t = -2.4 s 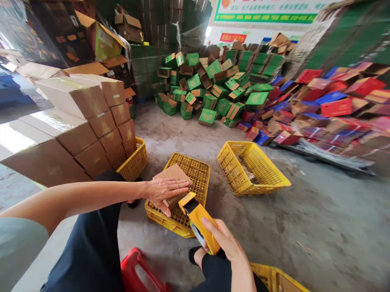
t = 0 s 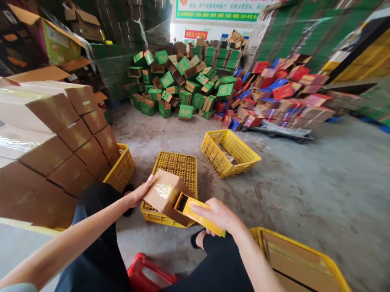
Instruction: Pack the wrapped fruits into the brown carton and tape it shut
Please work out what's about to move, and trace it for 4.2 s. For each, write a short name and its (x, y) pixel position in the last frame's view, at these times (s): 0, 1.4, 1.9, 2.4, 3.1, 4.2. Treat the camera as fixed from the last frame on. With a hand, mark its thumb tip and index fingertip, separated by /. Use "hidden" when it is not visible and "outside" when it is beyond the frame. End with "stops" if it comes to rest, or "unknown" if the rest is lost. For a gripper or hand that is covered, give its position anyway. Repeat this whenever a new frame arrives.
yellow tape dispenser: (199, 214) (179, 203) (184, 208) (187, 209) (191, 213) (189, 207)
left hand: (154, 176)/(162, 189) (160, 215)/(164, 187) (163, 221)/(168, 191) unknown
right hand: (190, 205)/(200, 219) (176, 198)/(182, 208) (180, 200)/(185, 211) (184, 203)/(189, 214) (186, 207)/(192, 218) (187, 201)/(190, 213)

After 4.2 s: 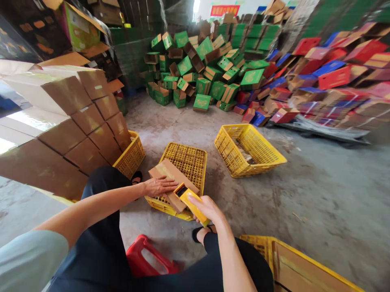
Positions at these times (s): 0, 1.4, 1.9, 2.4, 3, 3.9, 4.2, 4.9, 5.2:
small brown carton: (173, 183) (177, 185) (177, 186) (177, 186) (177, 187) (177, 188) (178, 190) (176, 201) (174, 198)
yellow tape dispenser: (192, 204) (202, 213) (207, 221) (207, 223) (213, 231) (216, 236) (212, 228) (216, 231) (198, 208)
left hand: (169, 200)/(180, 190) (179, 213)/(190, 192) (179, 219)/(193, 198) (181, 222)/(194, 200) (182, 228)/(197, 207) (184, 229)/(196, 206) (168, 169)/(165, 165) (156, 170)/(163, 181) (156, 171)/(163, 179)
right hand: (190, 197)/(193, 210) (200, 206)/(205, 219) (205, 211)/(208, 225) (202, 213)/(207, 226) (208, 220)/(212, 238) (210, 224)/(215, 244) (204, 217)/(209, 230) (205, 219)/(218, 239) (187, 197)/(202, 216)

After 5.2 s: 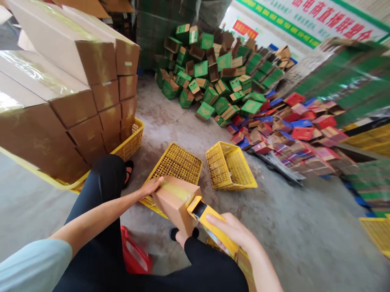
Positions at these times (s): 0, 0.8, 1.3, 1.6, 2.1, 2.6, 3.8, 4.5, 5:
small brown carton: (177, 203) (167, 192) (166, 188) (168, 188) (171, 188) (176, 187) (181, 185) stops
yellow tape dispenser: (213, 225) (194, 197) (200, 206) (202, 208) (203, 209) (206, 217) (199, 220) (200, 229) (202, 238)
left hand: (166, 174)/(166, 181) (176, 196)/(185, 172) (173, 194)/(183, 172) (169, 203)/(185, 179) (168, 205)/(185, 183) (170, 211)/(189, 190) (180, 216)/(195, 197) (178, 213)/(195, 196) (177, 211)/(191, 197)
right hand: (205, 214)/(214, 233) (189, 186)/(193, 201) (197, 196)/(200, 212) (198, 196)/(199, 211) (200, 200)/(202, 214) (203, 206)/(204, 221) (199, 214)/(197, 222) (204, 225)/(197, 233) (204, 231)/(198, 242)

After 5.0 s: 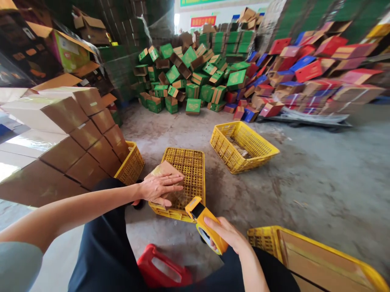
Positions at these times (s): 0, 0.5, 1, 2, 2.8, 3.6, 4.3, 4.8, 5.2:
small brown carton: (165, 181) (164, 181) (163, 182) (164, 192) (172, 192) (170, 191) (167, 188) stops
yellow tape dispenser: (207, 225) (193, 210) (191, 207) (195, 208) (178, 186) (175, 186) (179, 190) (183, 192) (183, 193)
left hand: (170, 205)/(182, 187) (170, 205)/(178, 190) (173, 211)/(179, 195) (153, 174)/(162, 188) (161, 179)/(166, 172) (161, 194)/(165, 173) (164, 203)/(170, 181) (164, 201)/(170, 180) (166, 204)/(173, 185)
right hand: (203, 215)/(206, 230) (187, 202)/(189, 210) (185, 199)/(188, 210) (192, 206)/(198, 213) (171, 182)/(177, 191) (169, 179)/(174, 190) (174, 183)/(178, 193) (180, 187)/(183, 197) (178, 188)/(182, 197)

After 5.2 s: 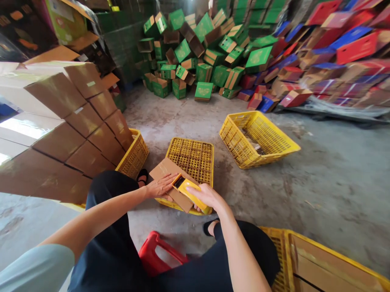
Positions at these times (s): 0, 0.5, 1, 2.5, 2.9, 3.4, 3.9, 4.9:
yellow tape dispenser: (192, 193) (198, 199) (199, 200) (209, 210) (214, 214) (213, 214) (213, 216) (227, 231)
left hand: (173, 201)/(180, 181) (174, 201)/(182, 179) (178, 207)/(187, 184) (184, 216)/(195, 192) (186, 215)/(196, 192) (187, 218)/(199, 194) (187, 219)/(199, 195) (188, 220)/(201, 200)
right hand: (187, 188)/(191, 197) (196, 194)/(199, 205) (196, 196)/(199, 206) (207, 206)/(210, 217) (212, 210)/(215, 219) (208, 206)/(212, 220) (209, 209)/(214, 224) (221, 221)/(225, 239)

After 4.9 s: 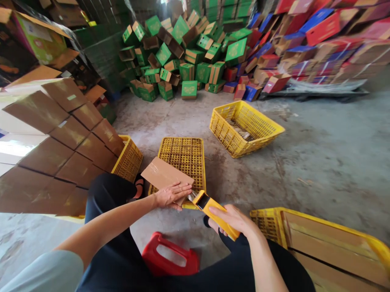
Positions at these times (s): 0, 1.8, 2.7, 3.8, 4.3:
small brown carton: (166, 179) hidden (142, 187) (151, 189) (154, 182)
yellow tape dispenser: (216, 214) (188, 196) (175, 191) (185, 212) (190, 204)
right hand: (209, 206)/(216, 222) (179, 186)/(190, 204) (167, 179)/(178, 196) (178, 195)/(186, 215) (183, 190)/(191, 206)

